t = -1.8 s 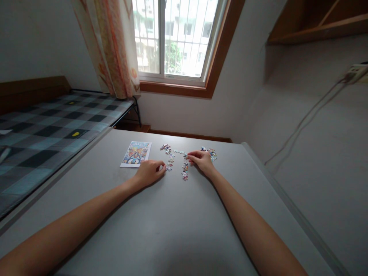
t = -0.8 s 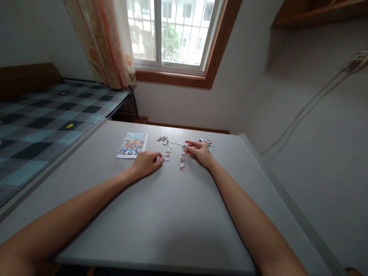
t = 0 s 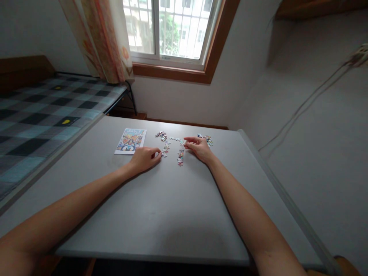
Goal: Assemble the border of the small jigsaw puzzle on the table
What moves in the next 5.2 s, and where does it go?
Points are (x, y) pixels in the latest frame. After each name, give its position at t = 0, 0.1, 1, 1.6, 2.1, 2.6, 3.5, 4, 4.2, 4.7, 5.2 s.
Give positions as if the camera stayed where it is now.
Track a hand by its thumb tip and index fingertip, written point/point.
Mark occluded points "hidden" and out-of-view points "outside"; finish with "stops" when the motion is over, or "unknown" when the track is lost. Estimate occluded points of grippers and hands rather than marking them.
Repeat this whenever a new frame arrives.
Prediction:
small jigsaw puzzle piece: (183, 143) (183, 143) (183, 143) (166, 148) (165, 148) (165, 146) (163, 149) (164, 150) (163, 150) (165, 149) (166, 149)
left hand: (160, 154)/(159, 156) (160, 154)/(159, 156) (160, 155)/(160, 155) (162, 155)/(163, 150) (162, 153)/(164, 149) (161, 151)/(162, 146) (162, 154)/(160, 149) (163, 156)/(164, 149) (163, 156)/(161, 149) (164, 157)/(162, 151) (164, 158)/(165, 152)
right hand: (185, 144)/(184, 140) (186, 144)/(184, 139) (185, 144)/(184, 137) (167, 151)/(166, 145) (167, 152)/(166, 146) (167, 152)/(166, 144) (166, 151)/(163, 148) (166, 151)/(165, 146) stops

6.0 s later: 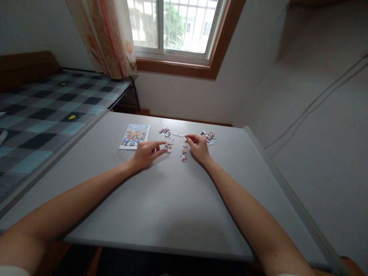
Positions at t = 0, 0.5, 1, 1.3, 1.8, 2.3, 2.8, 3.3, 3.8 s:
right hand: (187, 139)/(184, 139) (187, 139)/(184, 138) (187, 139)/(183, 139) (187, 140)/(183, 140) (187, 140)/(183, 140) (185, 140)/(182, 140) (171, 150)/(169, 146) stops

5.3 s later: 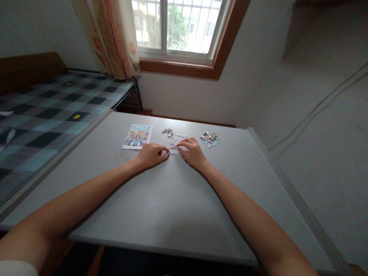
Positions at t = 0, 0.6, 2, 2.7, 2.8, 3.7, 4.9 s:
right hand: (178, 148)/(176, 148) (174, 154)/(173, 156) (175, 155)/(172, 157) (176, 156)/(171, 157) (175, 155)/(171, 157) (181, 150)/(172, 147) (195, 140)/(188, 140)

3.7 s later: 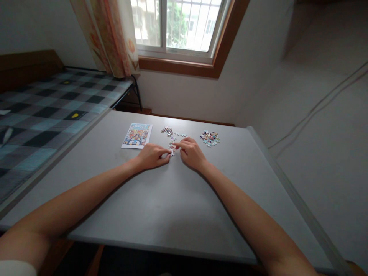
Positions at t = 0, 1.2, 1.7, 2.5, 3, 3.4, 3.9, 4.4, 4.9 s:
right hand: (181, 149)/(171, 146) (195, 139)/(187, 139) (192, 140)/(185, 140) (172, 155)/(174, 153) (172, 155)/(173, 153) (173, 155)/(173, 152) stops

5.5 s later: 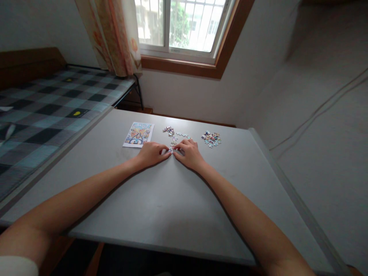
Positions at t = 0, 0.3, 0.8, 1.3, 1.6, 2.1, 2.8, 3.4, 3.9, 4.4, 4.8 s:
right hand: (173, 153)/(173, 150) (173, 152)/(173, 150) (174, 153)/(174, 149) (175, 152)/(175, 147) (174, 153)/(174, 147) (174, 153)/(172, 148) (173, 153)/(172, 148) (196, 140)/(191, 139) stops

